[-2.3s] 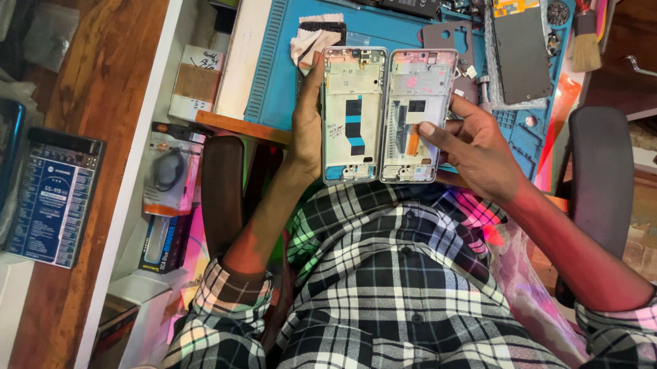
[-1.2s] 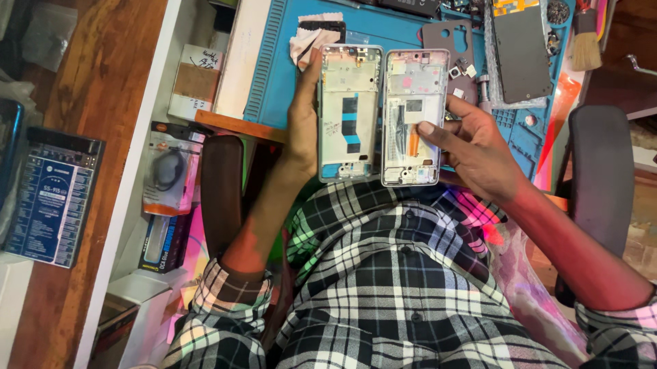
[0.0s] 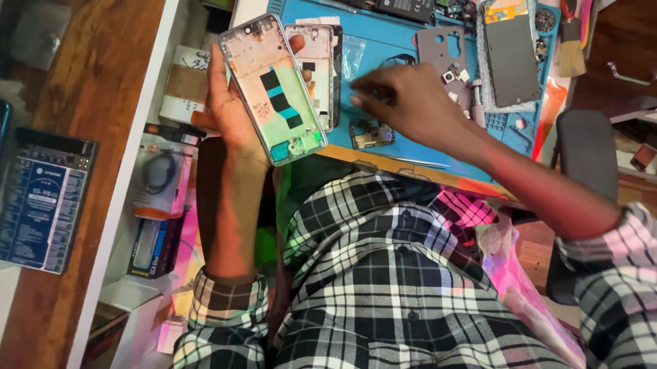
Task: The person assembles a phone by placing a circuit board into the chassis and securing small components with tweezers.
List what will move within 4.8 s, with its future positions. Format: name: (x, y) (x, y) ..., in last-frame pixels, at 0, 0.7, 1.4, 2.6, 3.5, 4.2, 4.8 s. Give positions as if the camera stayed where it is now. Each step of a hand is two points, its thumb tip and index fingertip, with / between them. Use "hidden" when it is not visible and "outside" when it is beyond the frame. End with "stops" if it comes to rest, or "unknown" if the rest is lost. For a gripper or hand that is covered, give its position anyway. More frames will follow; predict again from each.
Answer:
phone chassis with black and blue tape: (273, 90) (289, 93) (341, 119) (341, 122) (344, 122) (371, 140) (376, 141)
phone circuit board: (372, 134) (391, 117) (445, 149) (421, 133) (456, 127) (390, 113) (387, 113)
left hand: (210, 50)/(275, 30) (231, 50)/(297, 35) (297, 68)/(362, 71) (297, 72)/(359, 76) (300, 73)/(361, 75) (355, 133)/(362, 97) (346, 119)/(371, 101)
right hand: (358, 104)/(355, 93) (406, 128)/(414, 120) (465, 176)/(471, 178) (443, 152)/(458, 130) (476, 156)/(482, 147) (416, 122)/(419, 110) (412, 123)/(414, 115)

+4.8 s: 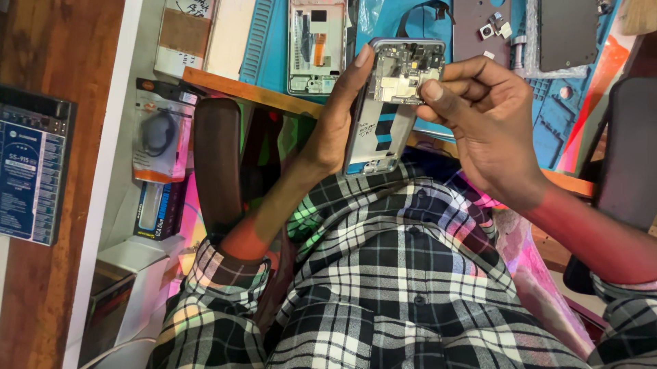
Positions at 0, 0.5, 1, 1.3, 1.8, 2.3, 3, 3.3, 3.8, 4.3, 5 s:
phone chassis with black and blue tape: (390, 109) (392, 112) (397, 118) (392, 120) (398, 123) (407, 134) (405, 127) (405, 125) (404, 120) stops
left hand: (357, 81)/(388, 59) (357, 74)/(395, 57) (391, 94)/(405, 54) (354, 68)/(405, 49) (359, 61)/(406, 54) (366, 68)/(403, 55) (407, 113)/(404, 50) (410, 113)/(416, 57) (397, 103)/(408, 78) (401, 98)/(413, 83) (399, 92)/(409, 69)
right hand: (436, 89)/(439, 78) (438, 86)/(440, 81) (444, 81)/(446, 80) (441, 87)/(443, 86) (444, 87)/(439, 88) (445, 82)/(433, 90) (447, 81)/(444, 87) (445, 80)/(459, 91) (431, 97)/(464, 67) (427, 93)/(444, 69) (425, 93)/(439, 78)

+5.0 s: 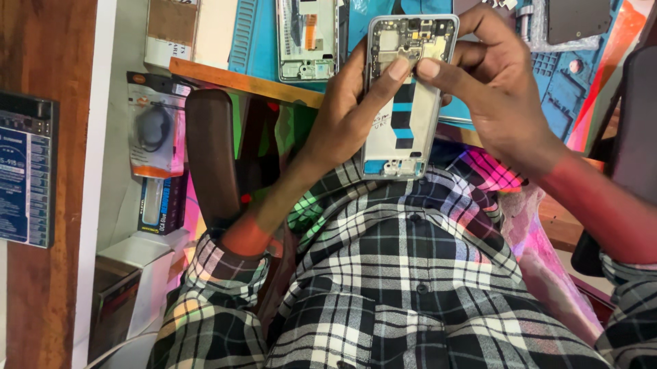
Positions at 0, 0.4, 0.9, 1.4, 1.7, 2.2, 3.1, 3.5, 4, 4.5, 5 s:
phone chassis with black and blue tape: (406, 99) (396, 92) (398, 95) (400, 98) (404, 99) (407, 103) (421, 100) (419, 95) (416, 96) (435, 99) (452, 108)
phone circuit board: (412, 49) (404, 38) (405, 43) (413, 52) (417, 55) (422, 61) (422, 54) (423, 54) (417, 60) (438, 63) (461, 74)
left hand: (395, 70)/(406, 42) (380, 61)/(380, 16) (387, 68)/(379, 22) (384, 65)/(391, 36) (391, 68)/(393, 38) (395, 71)/(396, 42) (394, 71)/(397, 31) (386, 67)/(391, 29) (375, 70)/(370, 33) (394, 80)/(398, 41) (420, 93)/(427, 57)
right hand: (424, 69)/(440, 51) (451, 46)/(426, 35) (440, 56)/(426, 48) (436, 60)/(427, 61) (441, 58)/(436, 58) (433, 60)/(436, 59) (459, 39)/(449, 70) (461, 42)/(453, 67) (451, 51)/(452, 73) (433, 72)/(455, 23) (433, 81)/(461, 38)

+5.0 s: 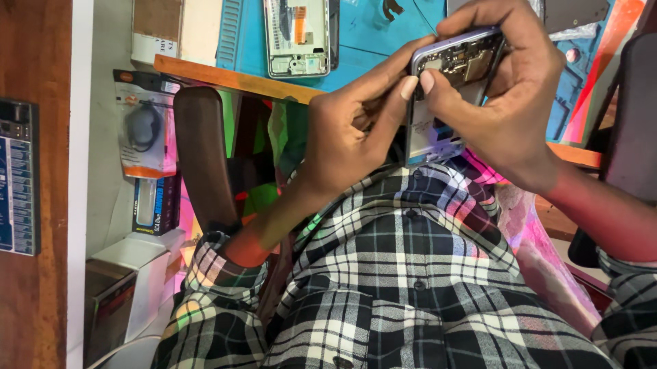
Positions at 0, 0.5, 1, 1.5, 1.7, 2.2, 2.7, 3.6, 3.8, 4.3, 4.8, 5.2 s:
phone chassis with black and blue tape: (447, 100) (447, 106) (423, 102) (423, 98) (425, 100) (423, 106) (413, 109) (403, 103) (391, 107) (355, 82) stops
phone circuit board: (456, 64) (464, 80) (419, 50) (422, 47) (425, 50) (420, 62) (410, 57) (404, 48) (395, 53) (349, 27) stops
left hand: (412, 85)/(419, 45) (408, 99)/(417, 57) (377, 65)/(387, 27) (389, 86)/(379, 29) (389, 89)/(379, 31) (385, 79)/(383, 45) (392, 82)/(386, 38) (376, 63)/(376, 25) (393, 81)/(386, 48) (350, 48)/outside (366, 55)/outside (370, 59)/(358, 1)
right hand: (426, 72)/(456, 25) (425, 82)/(456, 52) (434, 59)/(433, 8) (440, 62)/outside (440, 65)/(443, 6) (461, 36)/(438, 44) (453, 40)/(425, 21) (433, 57)/(410, 50) (427, 65)/(403, 53) (498, 16)/(498, 3) outside outside

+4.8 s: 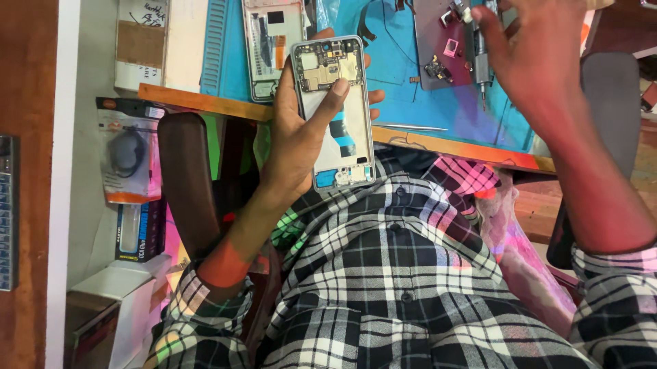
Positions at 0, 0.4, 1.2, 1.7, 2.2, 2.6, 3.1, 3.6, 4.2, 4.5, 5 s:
phone chassis with black and blue tape: (335, 113) (335, 114) (339, 117) (340, 123) (352, 130) (352, 131) (357, 137) (355, 130) (365, 131) (365, 135) (369, 141)
phone circuit board: (328, 66) (331, 65) (338, 68) (338, 76) (350, 80) (348, 80) (354, 84) (356, 86) (369, 89) (372, 93) (380, 101)
large camera module with flex connector: (452, 16) (457, 20) (472, 13) (447, 41) (405, 92) (397, 95) (393, 101) (428, 85) (422, 81) (411, 88) (424, 107)
left hand: (344, 87)/(330, 36) (347, 90)/(335, 40) (349, 91)/(343, 45) (354, 104)/(323, 38) (389, 126)/(387, 107) (381, 120)/(384, 107) (375, 121)/(384, 110) (388, 130)/(358, 73) (388, 133)/(346, 62) (358, 115)/(350, 59) (339, 101)/(362, 65)
right hand: (478, 17)/(488, 5) (467, 32)/(453, 13) (481, 9)/(481, 14) (462, 48)/(448, 52) (422, 100)/(401, 92) (416, 92)/(387, 91) (412, 119)/(388, 86) (431, 92)/(423, 82) (433, 87)/(426, 71) (422, 91)/(420, 79) (417, 109)/(415, 89)

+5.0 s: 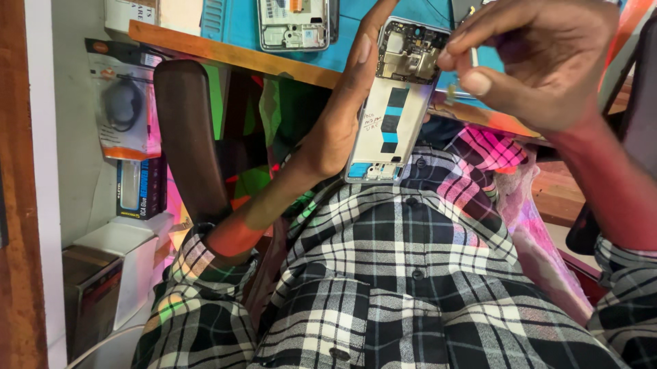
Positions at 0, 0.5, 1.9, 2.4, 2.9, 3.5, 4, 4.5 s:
phone circuit board: (412, 53) (414, 62) (413, 60) (416, 52) (425, 63) (419, 52) stops
large camera module with flex connector: (468, 62) (412, 56) (399, 50) (398, 43) (407, 53) (399, 42) stops
left hand: (363, 50)/(393, 6) (359, 57)/(402, 8) (364, 62)/(395, 17) (370, 57)/(390, 15) (373, 66)/(393, 21) (389, 66)/(389, 17) (390, 67)/(390, 16) (398, 73)/(391, 18)
right hand: (458, 65)/(458, 39) (426, 75)/(437, 44) (450, 57)/(457, 41) (425, 65)/(443, 9) (421, 67)/(430, 50) (431, 63)/(439, 10) (426, 68)/(431, 20) (428, 65)/(437, 16)

